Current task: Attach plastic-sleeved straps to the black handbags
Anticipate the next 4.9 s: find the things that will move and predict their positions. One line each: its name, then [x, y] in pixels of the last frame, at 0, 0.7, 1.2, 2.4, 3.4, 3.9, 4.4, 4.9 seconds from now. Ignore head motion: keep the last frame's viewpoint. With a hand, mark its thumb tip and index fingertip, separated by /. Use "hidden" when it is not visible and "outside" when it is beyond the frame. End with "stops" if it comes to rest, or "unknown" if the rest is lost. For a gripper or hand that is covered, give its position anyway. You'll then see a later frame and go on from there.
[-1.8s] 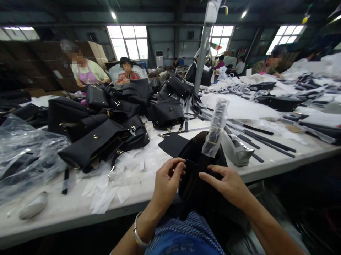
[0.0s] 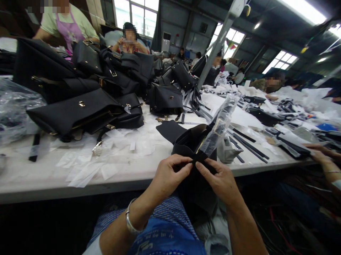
black handbag with plastic-sleeved strap: [193, 152] [194, 152] [193, 152] [195, 151] [194, 147] [195, 147] [196, 146] [198, 145]
small clear plastic sleeve: hidden hidden hidden hidden hidden hidden [148, 120] [157, 157]
left hand: [192, 166]/[194, 163] [190, 162]/[192, 159] [189, 163]/[193, 162] [186, 159]/[185, 159] [168, 172]/[169, 179] [146, 129]/[147, 127] [150, 120]/[150, 121] [151, 160]/[151, 163]
right hand: [196, 165]/[194, 161] [193, 164]/[192, 160] [194, 164]/[191, 160] [195, 162]/[196, 157] [172, 175]/[167, 170] [172, 167]/[163, 171] unknown

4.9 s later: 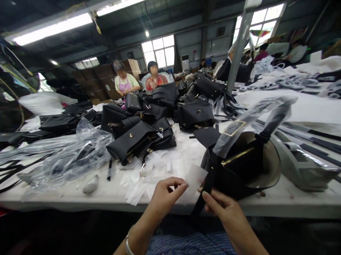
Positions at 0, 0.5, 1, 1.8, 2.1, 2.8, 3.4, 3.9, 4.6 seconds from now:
black handbag with plastic-sleeved strap: [241, 166] [237, 170] [234, 171] [235, 169] [241, 170] [241, 170] [241, 170] [243, 168] [238, 172]
small clear plastic sleeve: [193, 181] [193, 191] [184, 212] [200, 199] [209, 184] [213, 174] [213, 180] [211, 183] [211, 179]
left hand: [186, 185]/[187, 187] [191, 191]/[192, 192] [184, 212]/[181, 213] [199, 187]/[202, 192] [209, 170]/[211, 174] [211, 180]/[212, 178] [211, 198]/[220, 190] [213, 187]/[215, 190] [213, 188]/[209, 184]
right hand: [203, 194]/[197, 190] [204, 197]/[200, 198] [210, 190]/[206, 185] [216, 188]/[206, 191] [217, 183]/[211, 185] [219, 175]/[217, 182] [214, 178]/[215, 193] [214, 178]/[214, 193] [309, 150]/[310, 158]

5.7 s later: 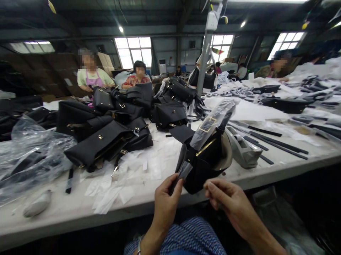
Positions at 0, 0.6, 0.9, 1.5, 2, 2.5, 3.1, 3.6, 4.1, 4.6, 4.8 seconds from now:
black handbag with plastic-sleeved strap: [204, 159] [204, 157] [204, 159] [205, 159] [203, 156] [205, 160] [207, 162] [202, 153] [198, 145] [201, 144] [202, 145]
small clear plastic sleeve: [184, 171] [180, 179] [181, 177] [188, 183] [183, 180] [188, 183] [192, 180] hidden hidden hidden hidden
left hand: [182, 180]/[183, 175] [180, 185]/[183, 180] [179, 183]/[182, 190] [186, 190]/[189, 200] [180, 187]/[183, 195] [182, 189]/[184, 199] [191, 189]/[196, 196] [168, 169]/[159, 155] [189, 178]/[187, 168] [193, 177]/[197, 174] [184, 167]/[188, 170]
right hand: [209, 183]/[205, 186] [182, 174]/[185, 184] [184, 180]/[184, 187] [179, 182]/[177, 180] [181, 191]/[174, 180] [181, 181]/[173, 186] [230, 82]/[218, 91] unknown

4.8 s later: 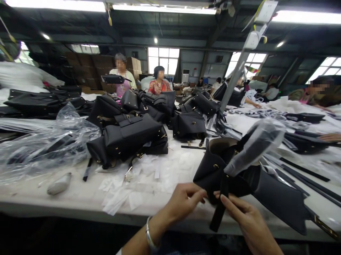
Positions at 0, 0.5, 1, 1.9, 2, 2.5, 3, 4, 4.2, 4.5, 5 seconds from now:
black handbag with plastic-sleeved strap: [228, 170] [234, 172] [237, 173] [225, 169] [227, 169] [227, 170] [226, 168] [226, 167] [225, 167] stops
small clear plastic sleeve: hidden hidden [180, 139] [179, 212] [182, 218] [184, 213] [183, 214] [178, 228] [193, 198] [203, 193] [203, 186]
left hand: [204, 190]/[207, 195] [197, 158]/[193, 154] [182, 135]/[185, 137] [196, 192]/[193, 185] [198, 192]/[193, 187] [193, 193]/[196, 192] [190, 197]/[188, 200] [190, 198]/[192, 201] [196, 188]/[199, 192] [212, 174]/[211, 179] [204, 185]/[203, 184]
right hand: [219, 200]/[214, 196] [220, 199]/[213, 202] [214, 194]/[206, 195] [195, 198]/[193, 190] [195, 198]/[193, 191] [195, 199]/[192, 193] [201, 194]/[196, 193] [199, 189]/[193, 186] [204, 187]/[197, 183] [214, 184]/[210, 197] [210, 180]/[211, 196]

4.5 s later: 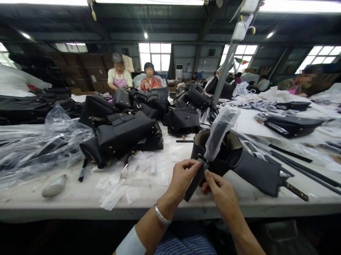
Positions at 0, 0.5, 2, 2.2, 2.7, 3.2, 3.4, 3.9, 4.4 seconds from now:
small clear plastic sleeve: [195, 181] [196, 175] [197, 172] [196, 173] [197, 173] [197, 173] [197, 174] [194, 179] [196, 176]
left hand: [203, 163]/[203, 168] [197, 174]/[196, 173] [199, 177]/[196, 180] [199, 178]/[196, 181] [199, 178]/[195, 182] [197, 179]/[196, 176] [197, 179]/[196, 175] [196, 183]/[197, 177] [195, 180]/[196, 189]
right hand: [205, 172]/[202, 185] [202, 169]/[203, 184] [307, 172]/[296, 167] [281, 162]/[283, 169] [296, 170]/[292, 173] [261, 201]/[259, 202] [223, 195]/[219, 197] [198, 172]/[200, 182] [200, 178]/[198, 182]

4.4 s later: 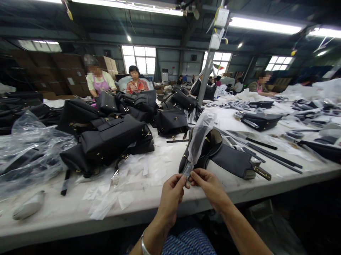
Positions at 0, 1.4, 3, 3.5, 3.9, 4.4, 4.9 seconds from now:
black handbag with gold clasp: [172, 122] [172, 122] [172, 122] [174, 118] [180, 116] [198, 160] [202, 150]
left hand: [186, 175]/[187, 183] [190, 176]/[185, 169] [185, 125]/[187, 119] [175, 121]/[175, 117] [174, 96]/[175, 97] [185, 138]/[182, 139] [193, 155]/[190, 156]
right hand: [190, 172]/[189, 177] [199, 183]/[193, 182] [221, 157]/[215, 160] unknown

